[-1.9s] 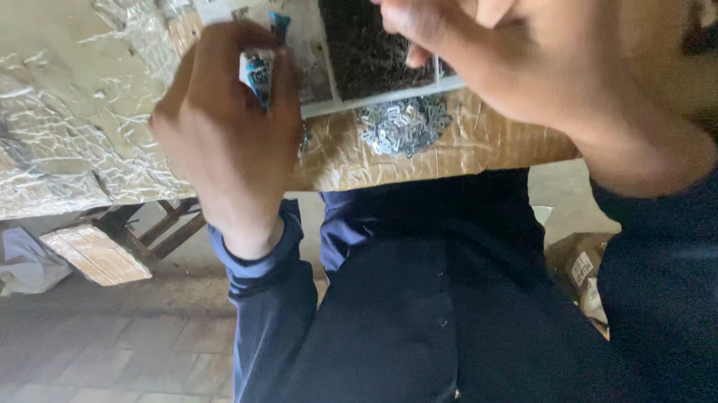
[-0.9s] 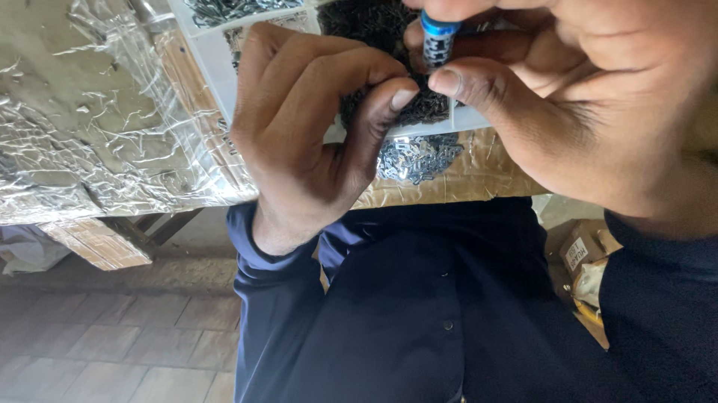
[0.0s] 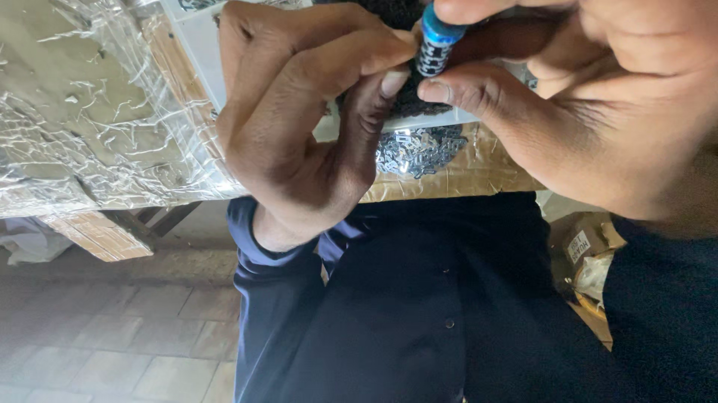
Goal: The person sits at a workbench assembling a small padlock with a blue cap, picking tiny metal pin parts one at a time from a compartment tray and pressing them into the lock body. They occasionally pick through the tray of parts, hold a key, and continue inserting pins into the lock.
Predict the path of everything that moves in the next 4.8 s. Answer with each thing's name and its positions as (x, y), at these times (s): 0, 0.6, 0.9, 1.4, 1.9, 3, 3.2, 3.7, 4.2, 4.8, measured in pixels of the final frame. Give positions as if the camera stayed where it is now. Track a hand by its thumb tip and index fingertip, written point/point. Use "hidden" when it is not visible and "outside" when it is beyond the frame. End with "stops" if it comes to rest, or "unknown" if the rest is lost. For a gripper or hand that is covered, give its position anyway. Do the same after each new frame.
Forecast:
blue-capped lock cylinder: (436, 47) (422, 69) (424, 64) (413, 82) (433, 39) (428, 68) (429, 72) (432, 47) (434, 61) (440, 71)
left hand: (407, 71)/(391, 52) (391, 82)/(360, 73) (388, 76)/(357, 72) (396, 86)/(359, 76) (395, 59)/(372, 39) (383, 90)/(330, 65) (383, 86)/(331, 62) (418, 62)/(369, 35) (389, 76)/(341, 57) (393, 90)/(346, 71)
right hand: (461, 89)/(460, 16) (445, 103)/(438, 49) (435, 103)/(429, 33) (421, 81)/(416, 33) (466, 80)/(470, 45) (454, 114)/(454, 47) (444, 119)/(444, 46) (451, 101)/(454, 65) (450, 103)/(455, 48) (450, 113)/(458, 50)

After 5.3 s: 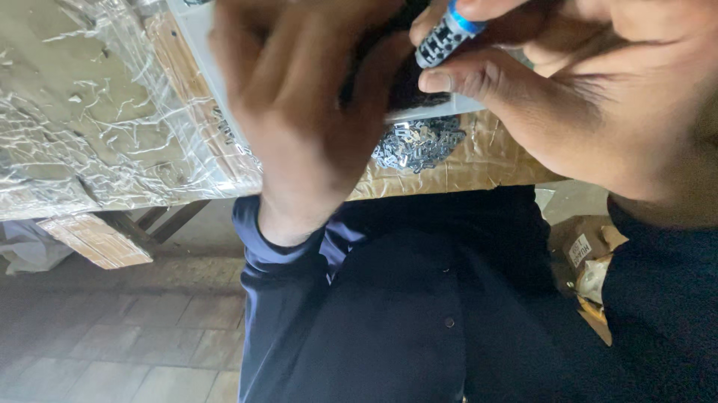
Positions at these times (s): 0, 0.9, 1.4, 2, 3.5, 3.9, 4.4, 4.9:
blue-capped lock cylinder: (447, 38) (512, 227) (643, 204) (681, 195) (514, 248) (535, 228) (716, 164) (700, 111)
black-headed keys on a ring: hidden hidden hidden hidden hidden (389, 279) (685, 155) (615, 142)
left hand: (400, 40)/(380, 21) (510, 47)/(538, 33) (459, 256)/(476, 253) (316, 169)/(313, 155) outside (383, 278)/(392, 257) (607, 160)/(654, 140) (506, 168)/(559, 147)
right hand: (466, 80)/(476, 36) (506, 238)/(528, 219) (615, 217)/(685, 190) (635, 209)/(705, 175) (507, 263)/(531, 245) (523, 244)/(553, 221) (657, 177)/outside (648, 136)/outside

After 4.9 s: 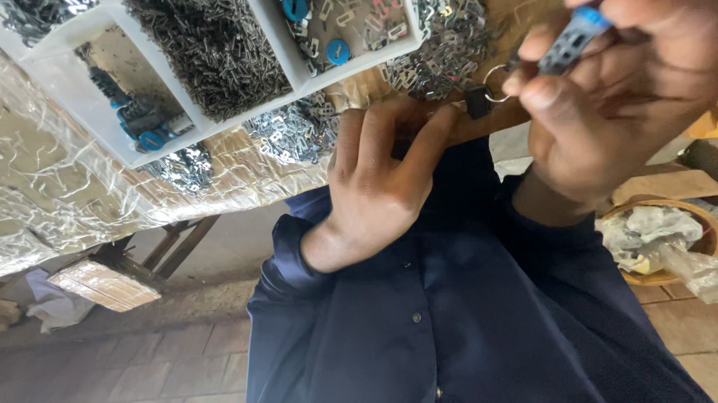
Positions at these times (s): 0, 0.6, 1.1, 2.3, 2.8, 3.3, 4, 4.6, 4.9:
blue-capped lock cylinder: (573, 41) (480, 205) (413, 211) (351, 235) (360, 231) (358, 216) (385, 222) (375, 219) (373, 223)
left hand: (415, 139)/(446, 106) (405, 162)/(402, 132) (382, 226)/(375, 224) (287, 195)/(235, 171) (282, 194)/(270, 189) (302, 235)/(291, 241) (355, 206)/(349, 188) (331, 224)/(322, 224) (360, 230)/(350, 227)
right hand: (537, 78)/(614, 3) (475, 233)/(495, 184) (417, 230)/(416, 190) (362, 251)/(344, 226) (365, 247)/(354, 220) (365, 234)/(353, 200) (389, 243)/(382, 211) (381, 238)/(373, 196) (380, 237)/(372, 205)

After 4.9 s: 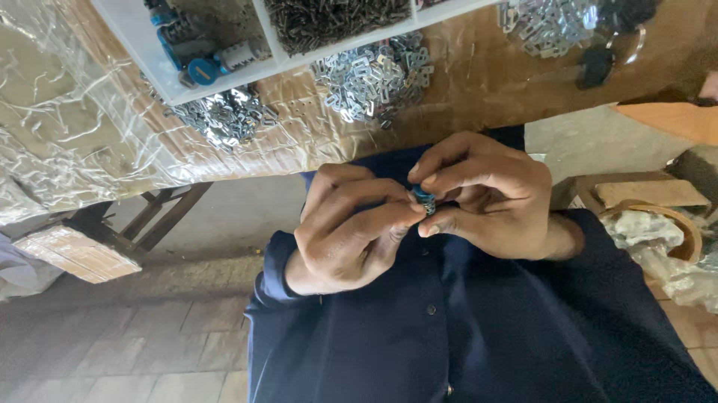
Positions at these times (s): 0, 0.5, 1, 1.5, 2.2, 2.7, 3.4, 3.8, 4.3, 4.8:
blue-capped lock cylinder: (425, 201) (411, 215) (425, 248) (453, 200) (470, 213) (515, 192) (469, 190) (434, 206) (433, 207) (423, 204)
left hand: (418, 207)/(417, 202) (407, 240)/(417, 226) (417, 254)/(422, 233) (368, 167)/(363, 176) (471, 223)/(471, 174) (466, 129)/(456, 78) (403, 201)/(410, 197) (421, 229)/(428, 218) (359, 156)/(362, 140) (346, 169)/(344, 170)
right hand: (430, 219)/(429, 182) (426, 235)/(410, 202) (429, 258)/(416, 227) (453, 221)/(458, 171) (475, 240)/(475, 195) (507, 221)/(524, 173) (468, 215)/(479, 167) (438, 229)/(435, 191) (434, 226)/(434, 187) (424, 226)/(421, 187)

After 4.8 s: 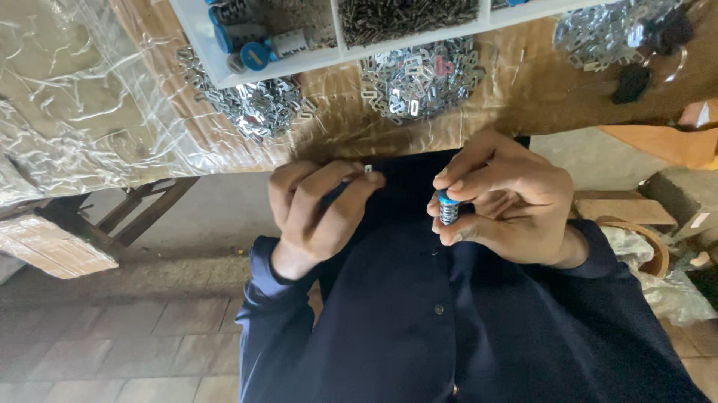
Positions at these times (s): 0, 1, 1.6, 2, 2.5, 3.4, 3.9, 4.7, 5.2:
blue-capped lock cylinder: (448, 207) (683, 165) (408, 219) (413, 221) (450, 232) (437, 219) (445, 211) (452, 216) (442, 208)
black-headed keys on a ring: (653, 58) (649, 59) (377, 224) (390, 237) (438, 246) (445, 244) (425, 216) (440, 221) (447, 228)
left hand: (367, 169)/(370, 169) (566, 107)/(610, 70) (381, 253)/(354, 236) (378, 256)/(353, 239) (420, 259)/(402, 258) (420, 250)/(423, 247) (416, 217)/(397, 200) (422, 227)/(410, 216) (422, 221)/(423, 216)
right hand: (445, 230)/(449, 190) (673, 177)/(699, 142) (422, 220)/(419, 192) (429, 218)/(425, 206) (455, 236)/(461, 228) (445, 221)/(434, 213) (438, 231)/(450, 202) (441, 212)/(454, 210) (449, 216)/(450, 206)

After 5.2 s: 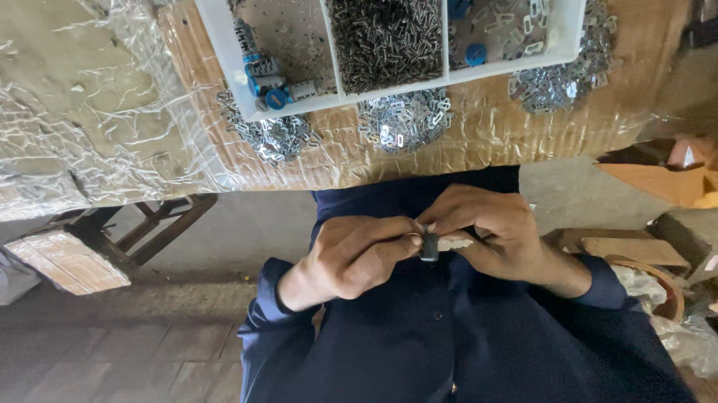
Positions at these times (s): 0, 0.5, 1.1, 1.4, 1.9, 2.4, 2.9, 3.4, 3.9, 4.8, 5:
blue-capped lock cylinder: (430, 231) (422, 242) (423, 246) (428, 242) hidden hidden hidden hidden hidden hidden hidden
black-headed keys on a ring: (430, 245) (423, 254) (423, 259) (432, 254) hidden hidden hidden hidden hidden hidden hidden
blue-capped lock cylinder: hidden hidden hidden hidden hidden hidden outside outside (431, 8) (434, 9) (425, 20)
left hand: (410, 241)/(409, 235) (396, 257)/(400, 247) (403, 266)/(408, 252) (411, 269)/(411, 257) (298, 120)/(271, 103) (263, 64)/(261, 35) (376, 20)/outside (396, 27)/outside (412, 51)/(382, 30) (411, 39)/(392, 18) (415, 37)/(394, 19)
right hand: (436, 239)/(437, 229) (433, 237)/(422, 230) (428, 250)/(419, 241) (454, 243)/(435, 236) (481, 215)/(516, 129) outside/(488, 24) (451, 28)/outside (426, 27)/outside (438, 43)/outside (449, 49)/outside (446, 57)/outside

